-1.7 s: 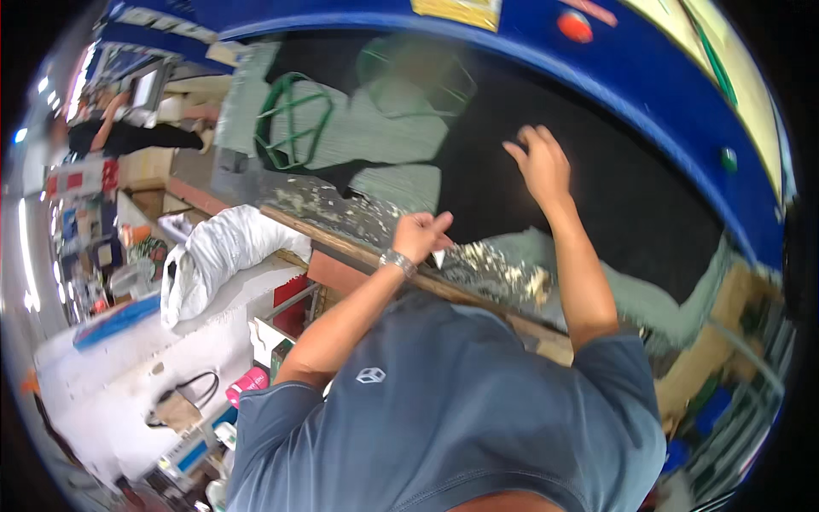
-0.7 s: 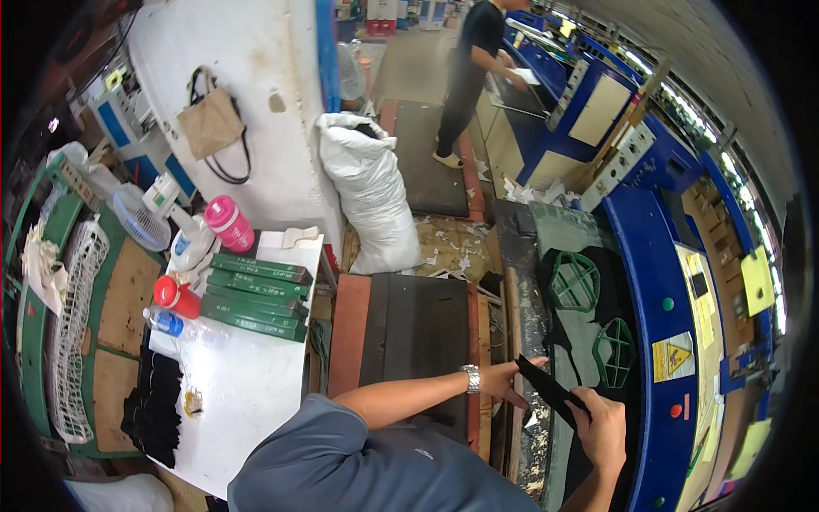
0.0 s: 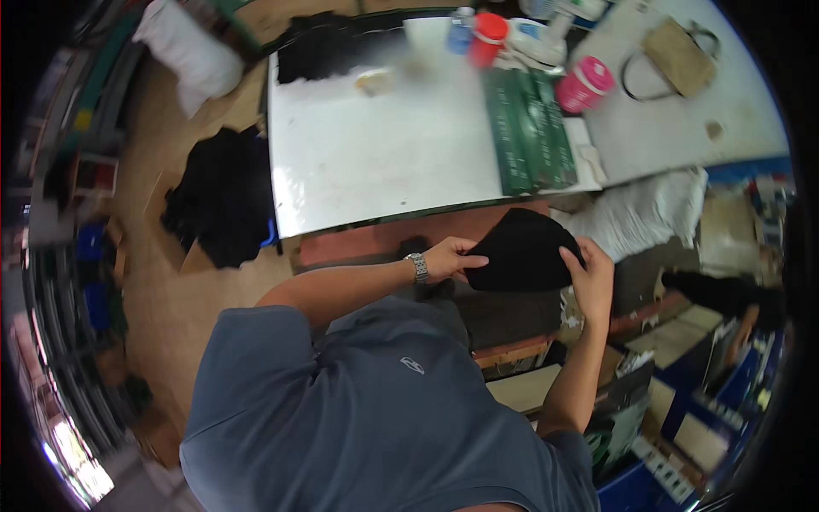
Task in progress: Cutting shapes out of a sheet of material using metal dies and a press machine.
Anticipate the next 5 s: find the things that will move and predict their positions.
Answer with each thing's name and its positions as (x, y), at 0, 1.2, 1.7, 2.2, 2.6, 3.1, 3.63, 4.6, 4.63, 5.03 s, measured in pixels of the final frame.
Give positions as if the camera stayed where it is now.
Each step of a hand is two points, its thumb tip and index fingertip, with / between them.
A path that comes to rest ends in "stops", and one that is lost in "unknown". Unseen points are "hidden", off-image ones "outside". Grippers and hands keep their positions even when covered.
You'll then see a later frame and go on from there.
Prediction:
green shield-shaped cutting die: (520, 497) (520, 497) (520, 497) (520, 497) (523, 495) (375, 509) (358, 503) (466, 496) stops
large black fabric sheet: (438, 496) (438, 496) (438, 496) (438, 496) (438, 496) (438, 496) (446, 494) (429, 499) (425, 500) (406, 486)
rounded black fabric piece: (522, 252) (321, 195) hidden hidden hidden hidden hidden hidden hidden hidden
left hand: (485, 261)/(486, 264) (328, 228)/(327, 242) (431, 208)/(419, 205) (514, 419)/(507, 413) (529, 444)/(524, 441) (496, 466)/(504, 463) (493, 466)/(500, 460) stops
right hand: (562, 250)/(565, 242) (452, 276)/(463, 273) (452, 365)/(455, 363) (496, 485)/(504, 498) (496, 485)/(500, 492) (371, 484)/(365, 492) (347, 477)/(346, 487) (413, 498)/(402, 504) (384, 501)/(371, 503) (276, 471)/(262, 460)

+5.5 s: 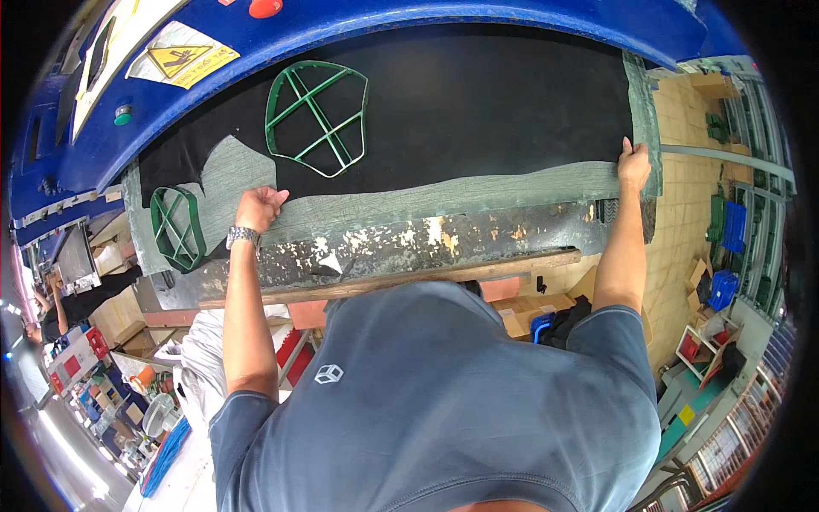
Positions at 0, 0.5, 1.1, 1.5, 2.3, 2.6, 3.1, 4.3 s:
green shield-shaped cutting die: (316, 118) (316, 118) (316, 118) (330, 124) (323, 130) (342, 142) (343, 147) (334, 145)
large black fabric sheet: (422, 109) (424, 125) (372, 118) stops
left hand: (288, 190)/(279, 204) (311, 212)/(296, 223) (220, 215)/(218, 215) (304, 220)/(300, 218) (294, 181)/(282, 155) (306, 187)/(295, 158) (315, 193)/(296, 155) (315, 192)/(289, 154)
right hand: (624, 138)/(632, 150) (636, 159)/(648, 172) (377, 202)/(351, 153) (345, 192)/(333, 146) (359, 187)/(350, 138) (366, 204)/(366, 154) (363, 207)/(377, 158) (353, 203)/(370, 151)

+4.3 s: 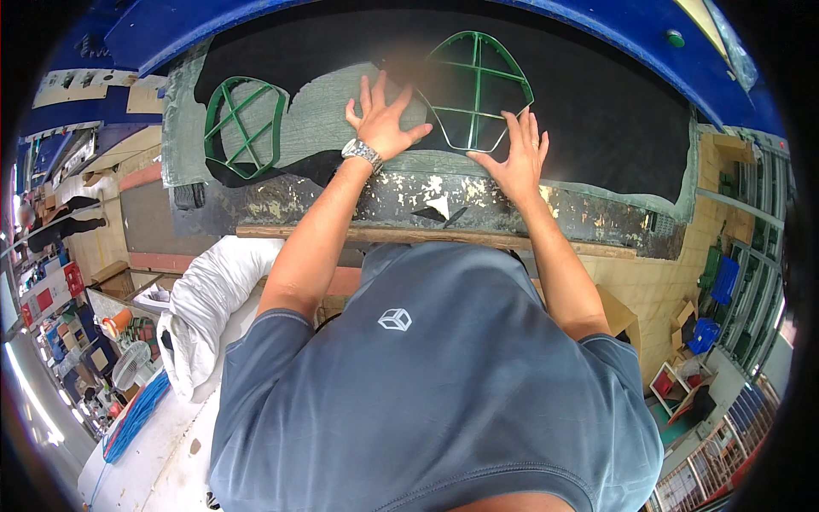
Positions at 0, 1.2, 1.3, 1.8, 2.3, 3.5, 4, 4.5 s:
green shield-shaped cutting die: (246, 127) (244, 95) (315, 68) (568, 143) (554, 125) (545, 126) stops
left hand: (428, 132)/(412, 86) (275, 119)/(272, 109) (344, 136)/(345, 121) (547, 186)/(558, 189) (550, 170)/(556, 171) (407, 140)/(409, 131) stops
right hand: (472, 154)/(506, 110) (557, 155)/(576, 136) (585, 149)/(598, 133) (603, 167)/(608, 150) (598, 140)/(602, 121) (620, 169)/(628, 164) stops

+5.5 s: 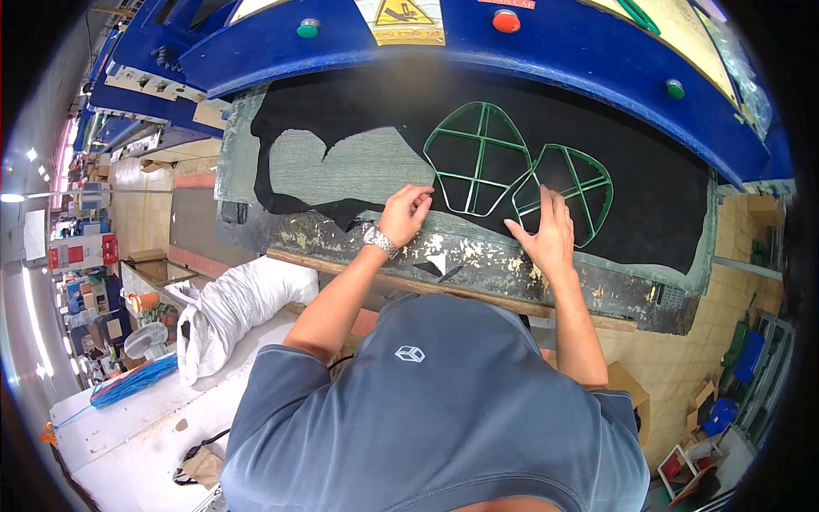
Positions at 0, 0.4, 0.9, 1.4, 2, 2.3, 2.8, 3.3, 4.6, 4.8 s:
green shield-shaped cutting die: (477, 157) (477, 157) (477, 157) (477, 157) (477, 157) (480, 165) outside outside hidden hidden
green shield-shaped cutting die: (564, 196) (561, 191) (573, 198) (502, 144) (493, 147) (497, 154) outside outside hidden hidden
large black fabric sheet: (493, 154) (493, 154) (474, 139) stops
long green ladder-shaped die: hidden hidden hidden hidden hidden hidden hidden (325, 442) (354, 426) (356, 427)
left hand: (426, 200)/(429, 191) (273, 175)/(250, 177) (269, 205)/(261, 200) (285, 184)/(275, 175) (297, 199)/(289, 188) (292, 202)/(285, 192) (271, 224)/(266, 212) (326, 364)/(320, 361) (348, 429)/(352, 423) (351, 430)/(351, 424)
right hand: (513, 222)/(544, 186) (513, 219)/(542, 180) (527, 224)/(551, 187) (485, 222)/(475, 172) (463, 165)/(501, 125) (479, 165)/(505, 127) outside outside (496, 280)/(487, 264) (502, 290)/(496, 276)

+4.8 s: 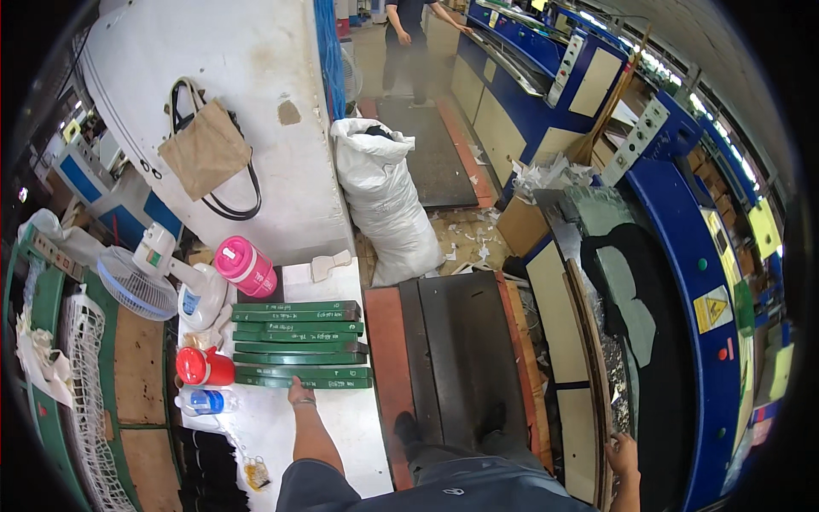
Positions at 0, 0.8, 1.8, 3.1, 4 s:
long green ladder-shaped die: (302, 372) (528, 403) (636, 434) (621, 440) (621, 440)
long green ladder-shaped die: (302, 381) (491, 410) (655, 384) (683, 423) (662, 417)
left hand: (290, 374)/(294, 370) (490, 393)/(487, 381) (647, 374)/(643, 374) (670, 419)/(669, 419) (647, 361)/(641, 354)
right hand: (607, 447)/(612, 438) (588, 427)/(579, 395) (639, 474)/(659, 456) (703, 469)/(720, 457) (657, 449)/(671, 432)

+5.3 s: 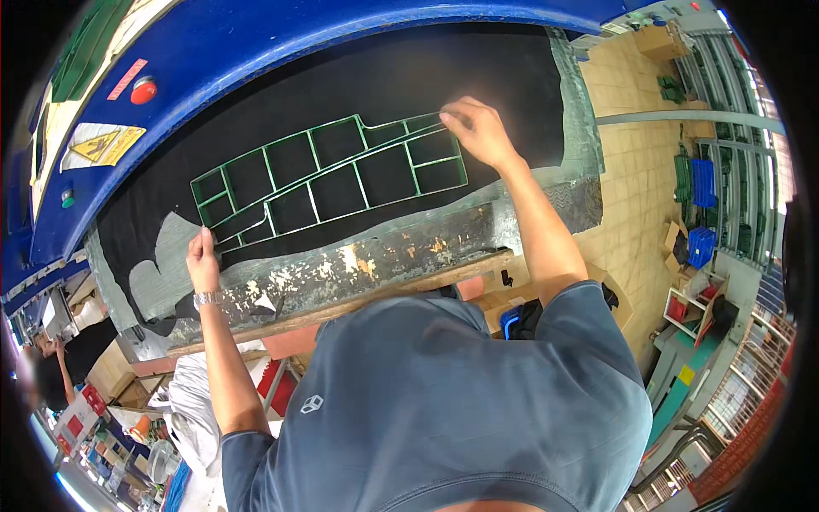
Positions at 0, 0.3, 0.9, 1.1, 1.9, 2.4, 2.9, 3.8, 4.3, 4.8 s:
long green ladder-shaped die: (352, 187) (352, 187) (352, 187) (352, 187) (352, 187) (352, 187) (345, 187) (370, 258) (384, 243) (384, 243)
long green ladder-shaped die: (307, 156) (316, 130) stops
long black fabric strip: hidden hidden hidden hidden hidden hidden hidden (340, 203) (294, 233) (238, 274)
sliding press table with mat: (352, 250) (352, 250) (306, 155) (278, 137) (254, 143) (248, 211) (287, 287) stops
left hand: (207, 231)/(209, 228) (227, 247)/(221, 241) (320, 227)/(308, 206) (309, 191)/(296, 170) (315, 165)/(300, 142) (338, 216)/(323, 197) (206, 240)/(203, 234) (273, 239)/(259, 236) (303, 332)/(268, 262) (252, 334)/(257, 324)
right hand: (444, 118)/(445, 110) (475, 109)/(477, 100) outside/(397, 0) outside/(397, 8) (426, 131)/(432, 110) (437, 177)/(445, 159) (381, 207)/(391, 200) (414, 278)/(417, 266) (280, 304)/(283, 279) (142, 324)/(148, 314)

